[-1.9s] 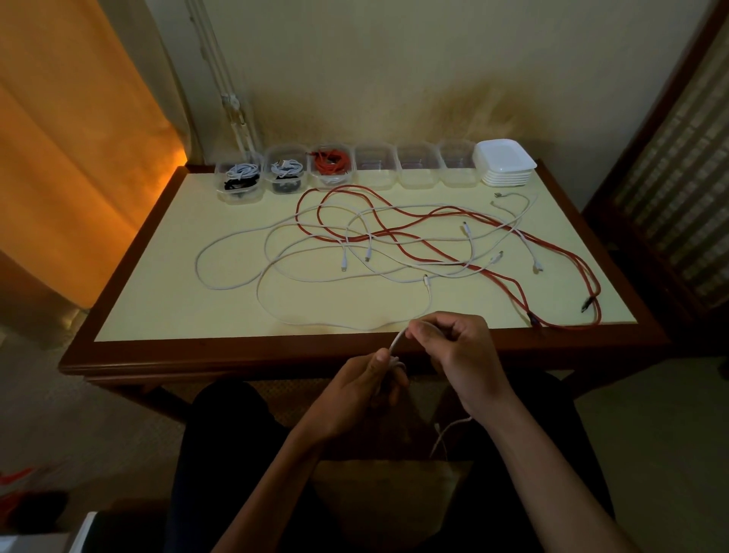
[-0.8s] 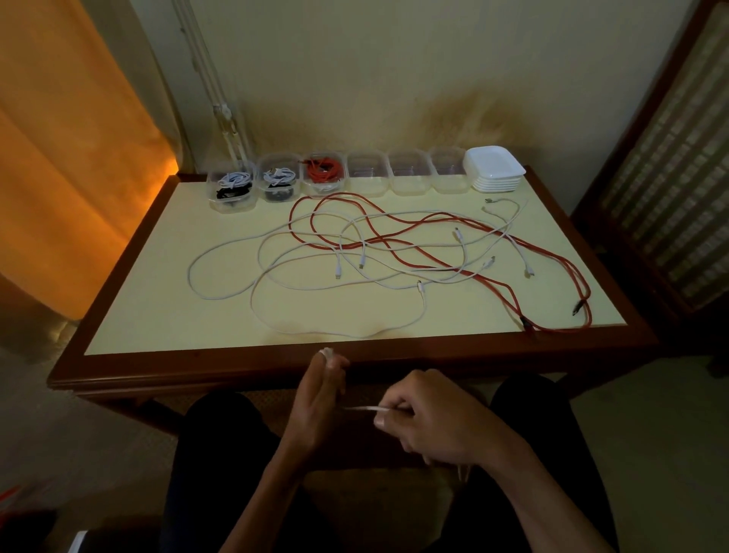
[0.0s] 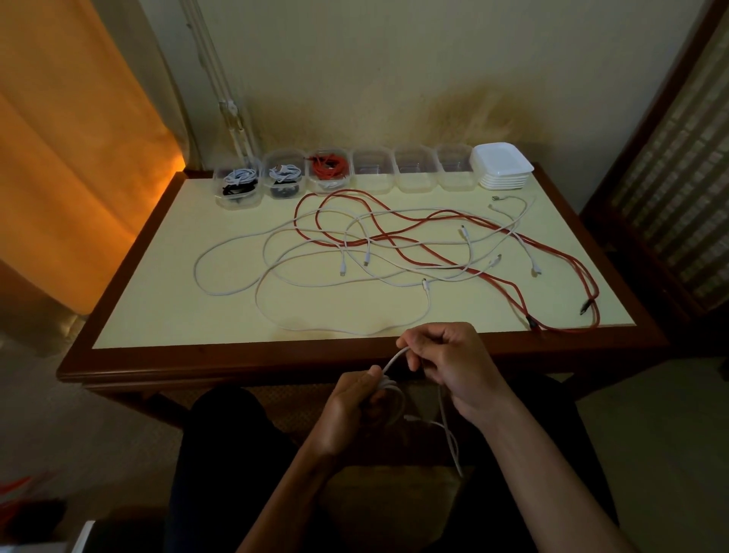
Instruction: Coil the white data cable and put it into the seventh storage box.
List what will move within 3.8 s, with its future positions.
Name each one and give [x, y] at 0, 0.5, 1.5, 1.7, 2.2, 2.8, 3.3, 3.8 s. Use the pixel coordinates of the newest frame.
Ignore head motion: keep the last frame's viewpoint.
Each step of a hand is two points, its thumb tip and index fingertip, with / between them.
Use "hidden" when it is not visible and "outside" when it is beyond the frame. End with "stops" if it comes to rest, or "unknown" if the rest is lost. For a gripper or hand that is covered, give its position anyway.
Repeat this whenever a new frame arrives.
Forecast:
white USB data cable: [393, 384] [327, 361] [371, 367] [365, 371] [374, 368] [378, 378] [373, 381] [381, 380]
left hand: [380, 363]/[371, 406] [300, 322]/[310, 324] [353, 327]/[352, 367] [352, 330]/[358, 365] [362, 356]/[367, 380] [361, 354]/[365, 385] [359, 364]/[355, 366] [367, 364]/[373, 364]
right hand: [407, 332]/[396, 349] [378, 414]/[373, 421] [369, 356]/[367, 356] [365, 361]/[371, 362] [385, 351]/[384, 352] [393, 363]/[388, 358] [380, 374]/[396, 345] [381, 386]/[368, 362]

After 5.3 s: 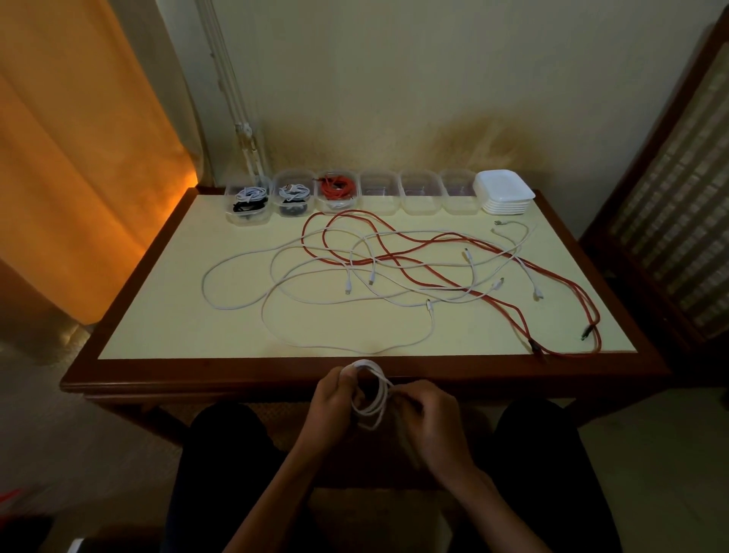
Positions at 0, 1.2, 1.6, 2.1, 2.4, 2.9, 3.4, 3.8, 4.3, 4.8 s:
white USB data cable: [370, 393] [389, 399] [383, 382] [363, 370] [371, 379] [381, 382] [395, 371] [395, 372] [380, 397] [378, 401]
left hand: [349, 363]/[363, 386] [377, 383]/[382, 395] [371, 371]/[370, 386] [346, 350]/[350, 373] [359, 356]/[367, 371] [377, 365]/[394, 373] [386, 390]/[379, 367] [376, 387]/[374, 386] [371, 404]/[377, 392] [366, 411]/[382, 392]
right hand: [394, 395]/[387, 388] [393, 376]/[391, 385] [383, 398]/[370, 408] [402, 391]/[386, 406] [389, 374]/[385, 364] [403, 374]/[393, 369] [418, 370]/[405, 363] [417, 379]/[403, 365] [399, 395]/[393, 382] [366, 413]/[376, 428]

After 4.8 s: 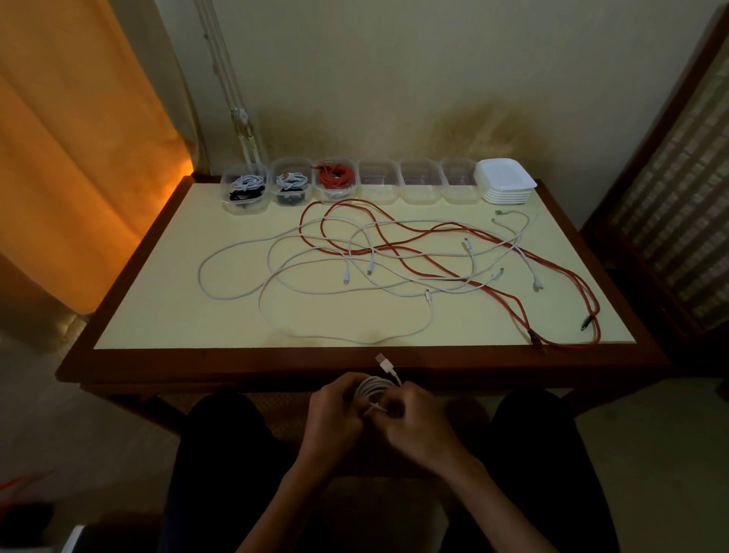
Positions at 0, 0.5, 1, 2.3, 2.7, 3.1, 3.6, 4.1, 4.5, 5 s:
white USB data cable: [376, 391] [387, 401] [384, 402] [386, 404] [403, 402] [403, 402] [408, 392] [414, 392] [402, 380] [392, 390]
left hand: [365, 401]/[380, 382] [383, 408]/[385, 380] [386, 408]/[376, 362] [368, 362]/[382, 385] [393, 360]/[405, 383] [369, 344]/[386, 360] [397, 380]/[388, 405] [398, 395]/[397, 403] [384, 398]/[403, 414] [381, 408]/[401, 398]
right hand: [364, 403]/[374, 418] [381, 399]/[389, 415] [387, 393]/[396, 372] [399, 391]/[391, 386] [401, 392]/[388, 381] [403, 405]/[382, 387] [414, 396]/[400, 375] [420, 404]/[408, 392] [416, 388]/[403, 373] [404, 386]/[401, 412]

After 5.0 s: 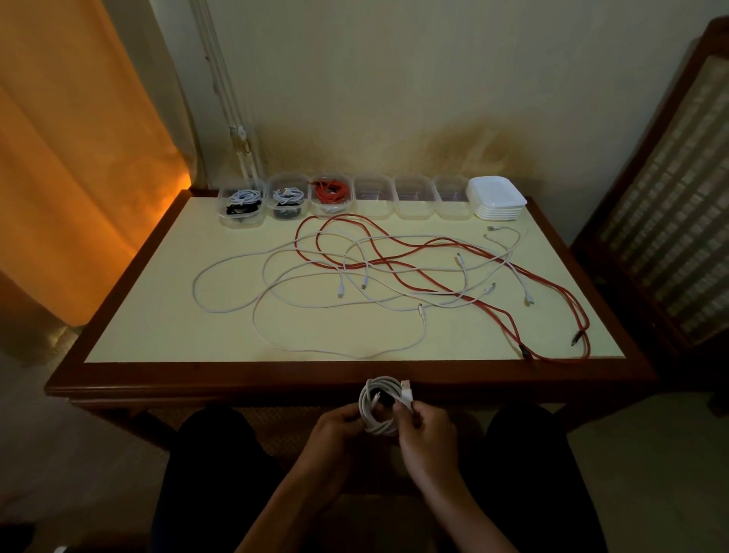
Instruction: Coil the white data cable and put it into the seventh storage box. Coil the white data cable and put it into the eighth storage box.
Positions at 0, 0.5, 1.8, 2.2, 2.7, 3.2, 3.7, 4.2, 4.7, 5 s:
white USB data cable: [384, 405] [382, 406] [385, 396] [384, 340] [389, 239] [373, 186] [372, 197] stops
white data cable: [254, 252] [254, 252] [254, 252] [254, 252] [254, 252] [254, 252] [254, 252] [254, 252] [238, 265] [215, 247]
left hand: [373, 423]/[393, 413] [369, 398]/[386, 414] [378, 376]/[381, 387] [350, 306]/[357, 311] [334, 249]/[331, 241] [336, 246]/[332, 240] [328, 238]/[326, 233] [241, 275]/[220, 262] [217, 274]/[213, 282] [174, 263]/[187, 274]
right hand: [396, 400]/[394, 427] [386, 403]/[395, 388] [386, 366]/[380, 363] [394, 321]/[393, 318] [399, 228]/[402, 226] [384, 175]/[389, 175] [351, 205]/[353, 215] [343, 233]/[339, 233] [334, 228]/[337, 236] [355, 221]/[360, 233]

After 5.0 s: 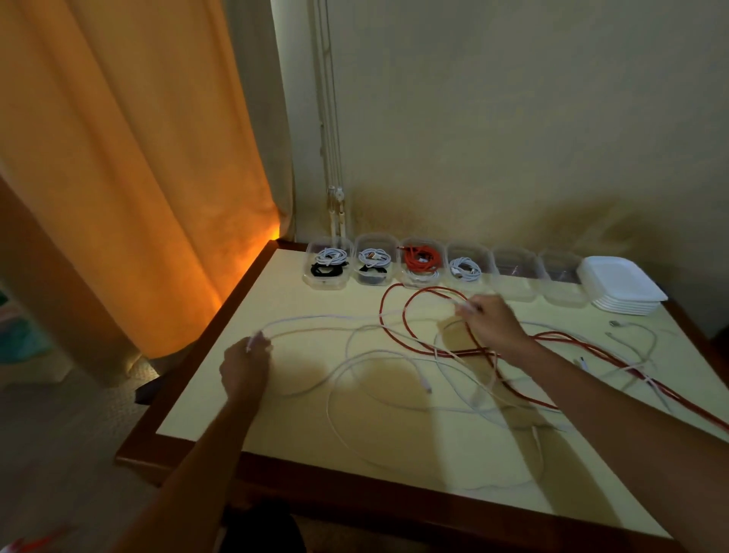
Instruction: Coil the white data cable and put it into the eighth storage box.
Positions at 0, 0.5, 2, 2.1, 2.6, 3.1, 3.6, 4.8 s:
white data cable: [302, 319] [371, 343] [556, 508] [556, 501] outside outside outside outside
left hand: [259, 333]/[269, 344] [349, 234]/[371, 278] [583, 536]/[551, 544] [585, 522]/[554, 533] [498, 505]/[501, 529] [521, 534]/outside outside outside
right hand: [459, 307]/[464, 323] [463, 372]/[467, 345] outside/[579, 507] outside/[561, 498] [694, 488]/[669, 498] outside [518, 533]/[504, 544] [523, 525]/[521, 550]

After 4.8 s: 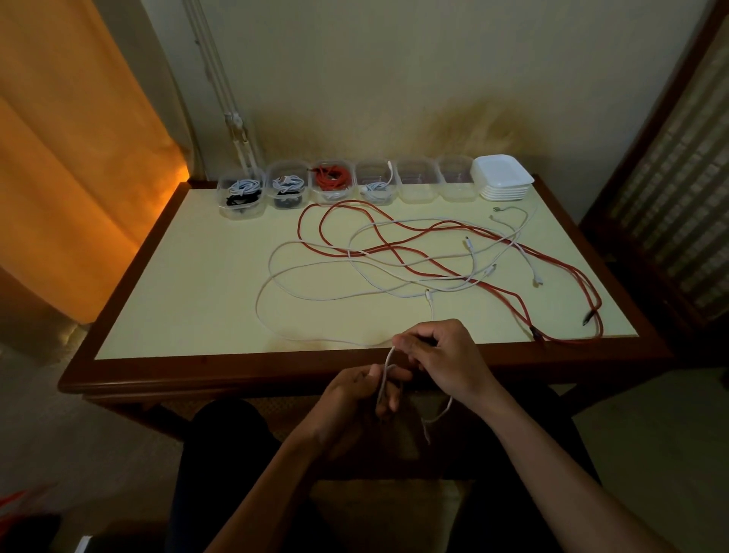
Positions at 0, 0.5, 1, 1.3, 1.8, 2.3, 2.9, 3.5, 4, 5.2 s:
white data cable: [387, 367] [347, 343] [382, 375] [389, 371] [374, 353] [360, 379] [380, 371] [364, 345] [358, 380] [379, 386]
left hand: [387, 365]/[408, 378] [318, 312]/[336, 307] [374, 379]/[386, 392] [383, 375]/[398, 391] [366, 348]/[366, 357] [344, 359]/[360, 371] [374, 359]/[370, 385] [364, 340]/[379, 356] [345, 336]/[349, 375] [371, 371]/[363, 391]
right hand: [393, 335]/[395, 353] [386, 388]/[387, 408] [396, 352]/[397, 377] [407, 341]/[399, 354] [387, 358]/[389, 389] [393, 365]/[388, 382] [400, 335]/[392, 355] [375, 354]/[376, 367] [368, 350]/[358, 351] [398, 354]/[394, 359]

